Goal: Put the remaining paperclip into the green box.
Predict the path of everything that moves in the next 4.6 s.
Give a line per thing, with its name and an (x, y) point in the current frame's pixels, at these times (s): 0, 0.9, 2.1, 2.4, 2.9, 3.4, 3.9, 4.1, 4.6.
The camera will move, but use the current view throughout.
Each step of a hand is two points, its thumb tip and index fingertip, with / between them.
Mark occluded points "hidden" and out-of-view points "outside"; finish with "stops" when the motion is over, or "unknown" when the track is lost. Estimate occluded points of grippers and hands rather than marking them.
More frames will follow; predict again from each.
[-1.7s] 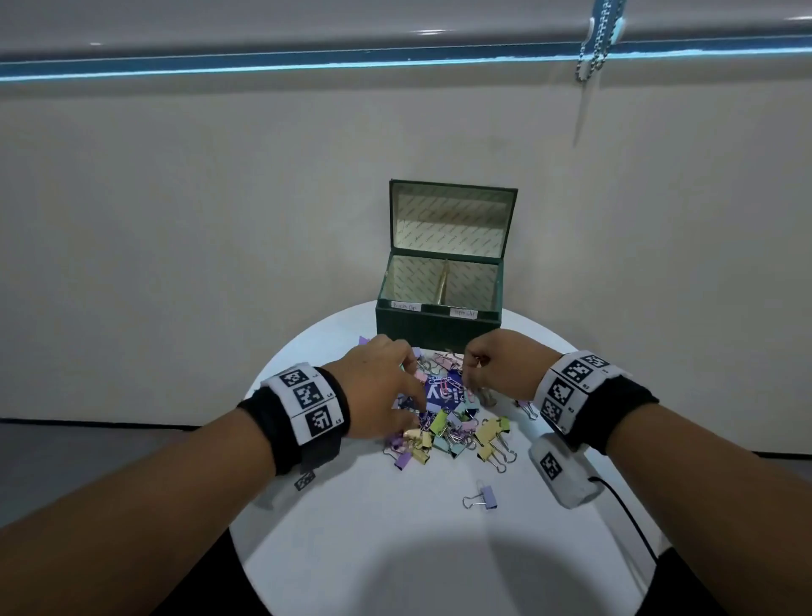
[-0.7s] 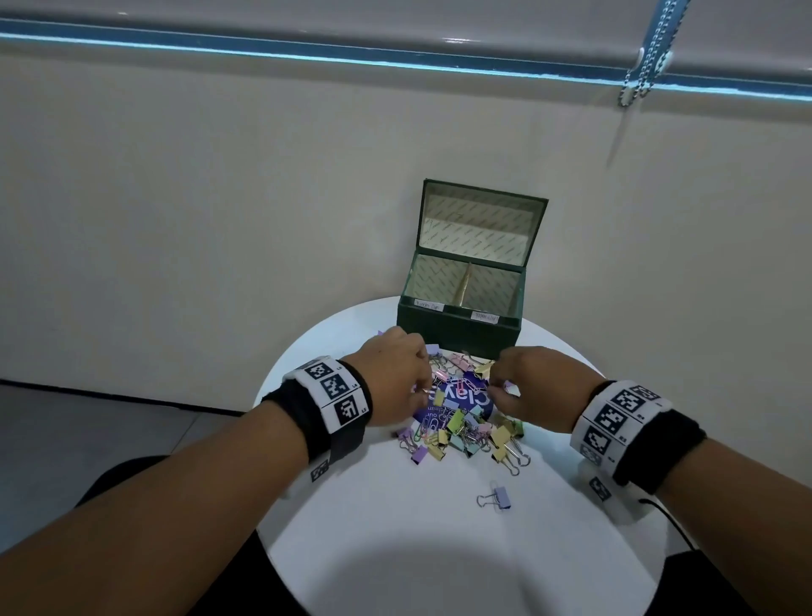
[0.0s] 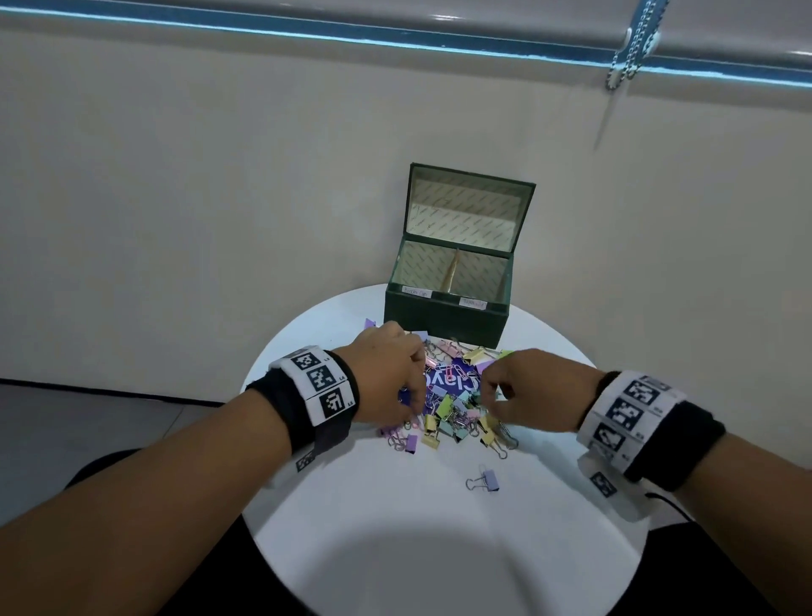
left hand: (420, 415)/(423, 411) (428, 381)/(420, 384) (480, 279)/(470, 291) (459, 268)/(458, 280) (413, 411)/(424, 401) (419, 388)/(411, 397) (405, 371)/(412, 387) (417, 382)/(415, 391) (417, 412)/(415, 400)
right hand: (488, 397)/(490, 408) (495, 368)/(500, 375) (527, 286)/(513, 276) (515, 267)/(515, 258) (452, 365)/(454, 369) (460, 406)/(434, 393) (444, 411)/(427, 408) (448, 414)/(441, 419) (444, 417)/(426, 417)

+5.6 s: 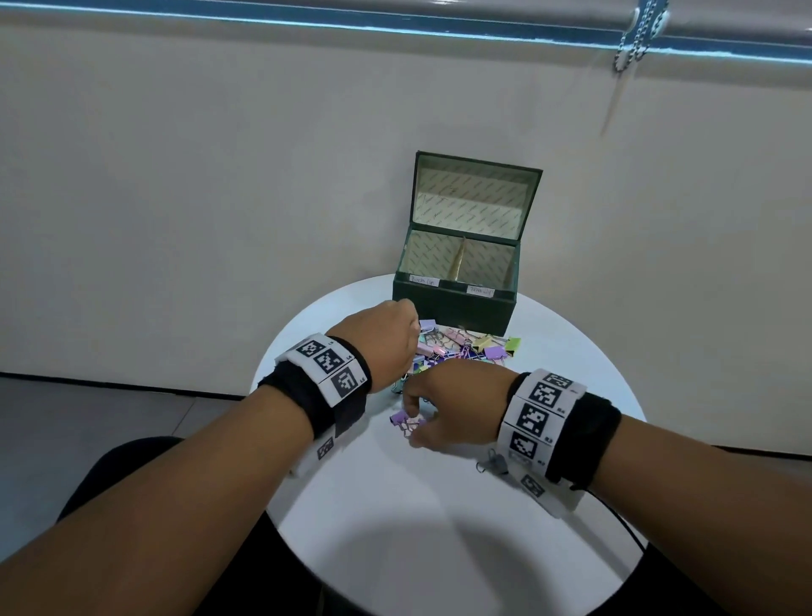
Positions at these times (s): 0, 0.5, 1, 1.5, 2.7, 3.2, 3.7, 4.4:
left hand: (417, 321)/(406, 331) (411, 327)/(402, 332) (416, 316)/(406, 334) (418, 319)/(409, 336) (499, 268)/(500, 262) (479, 377)/(476, 378) (469, 379)/(469, 385) (468, 339)/(461, 346)
right hand: (408, 435)/(411, 414) (420, 422)/(426, 419) (463, 381)/(471, 374) (514, 271)/(497, 238) (512, 368)/(510, 377) (514, 344)/(517, 356) (505, 362)/(514, 368) (502, 353)/(478, 346)

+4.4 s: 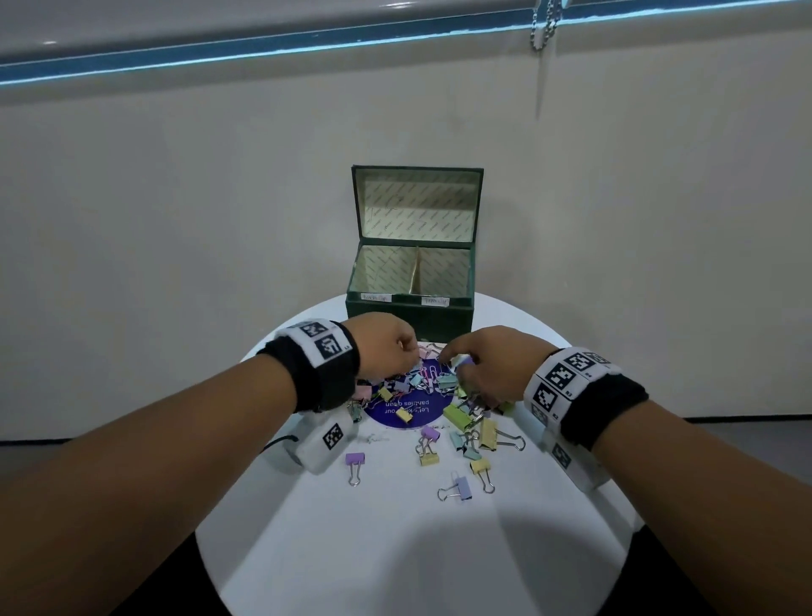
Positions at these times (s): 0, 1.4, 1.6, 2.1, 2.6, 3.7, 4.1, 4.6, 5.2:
left hand: (422, 356)/(416, 363) (433, 270)/(433, 265) (418, 270)/(430, 249) (313, 345)/(321, 348) (326, 374)/(333, 381) (334, 412)/(341, 410) (334, 376)/(336, 381) (340, 374)/(363, 382) (364, 408)/(375, 397)
right hand: (459, 365)/(436, 360) (448, 376)/(431, 377) (448, 364)/(437, 372) (449, 337)/(456, 352) (449, 265)/(450, 281) (461, 372)/(459, 380) (464, 374)/(468, 376) (450, 379)/(456, 376) (402, 401)/(399, 376)

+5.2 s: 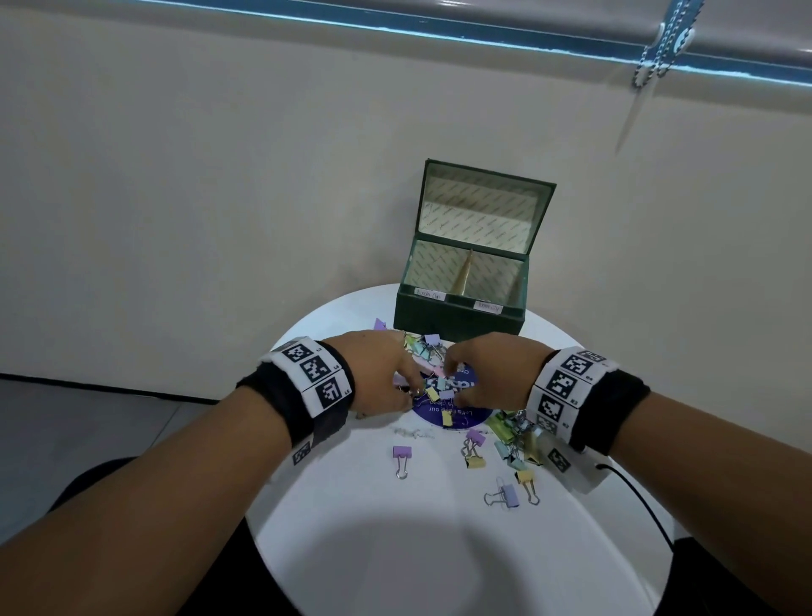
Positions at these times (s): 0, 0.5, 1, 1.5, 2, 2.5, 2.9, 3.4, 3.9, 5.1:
left hand: (418, 400)/(426, 392) (418, 398)/(431, 396) (424, 371)/(417, 373) (409, 375)/(404, 375) (369, 350)/(367, 336) (368, 370)/(369, 366) (367, 371)/(355, 373) (379, 369)/(376, 368) (378, 367)/(385, 354) (386, 348)/(378, 362)
right hand: (451, 400)/(447, 375) (464, 394)/(463, 397) (439, 382)/(447, 375) (464, 327)/(470, 327) (417, 379)/(409, 387) (433, 392)/(430, 390) (435, 395)/(434, 393) (437, 415)/(447, 405) (483, 294)/(490, 297) (545, 369)/(530, 350)

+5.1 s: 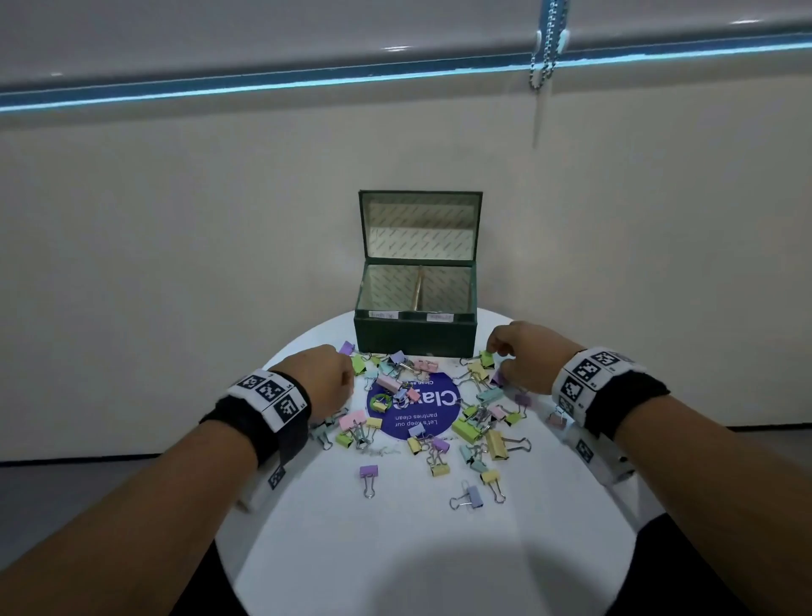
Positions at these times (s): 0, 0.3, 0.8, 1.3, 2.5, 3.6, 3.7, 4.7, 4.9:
yellow paperclip: hidden hidden hidden hidden hidden hidden hidden (398, 321) (387, 308)
left hand: (347, 374)/(344, 388) (338, 394)/(342, 399) (348, 404)/(342, 399) (433, 301)/(427, 308) (334, 366)/(344, 362) (344, 382)/(349, 377) (342, 380)/(345, 382) (327, 381)/(330, 377) (321, 375)/(329, 377)
right hand: (504, 366)/(490, 350) (517, 379)/(496, 355) (512, 365)/(500, 344) (521, 388)/(487, 359) (492, 387)/(468, 385) (429, 376)/(429, 379) (408, 395)/(407, 381) (405, 316)/(408, 319) (390, 309)/(395, 309)

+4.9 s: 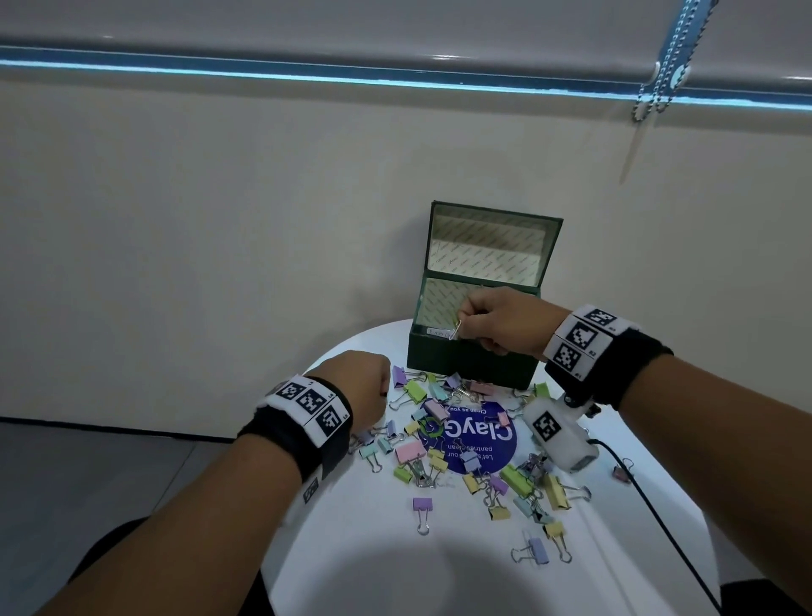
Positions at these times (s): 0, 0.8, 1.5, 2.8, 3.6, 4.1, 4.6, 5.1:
left hand: (374, 389)/(382, 393) (387, 359)/(398, 359) (456, 306)/(466, 292) (349, 393)/(373, 371) (432, 309)/(432, 303) (406, 322)/(415, 322) (396, 384)/(411, 371) (383, 361)/(417, 354)
right hand: (458, 331)/(466, 331) (476, 305)/(458, 273) (512, 406)/(499, 392) (482, 445)/(456, 432) (476, 335)/(469, 342) (476, 339)/(462, 338) (496, 420)/(468, 387) (470, 401)/(471, 388)

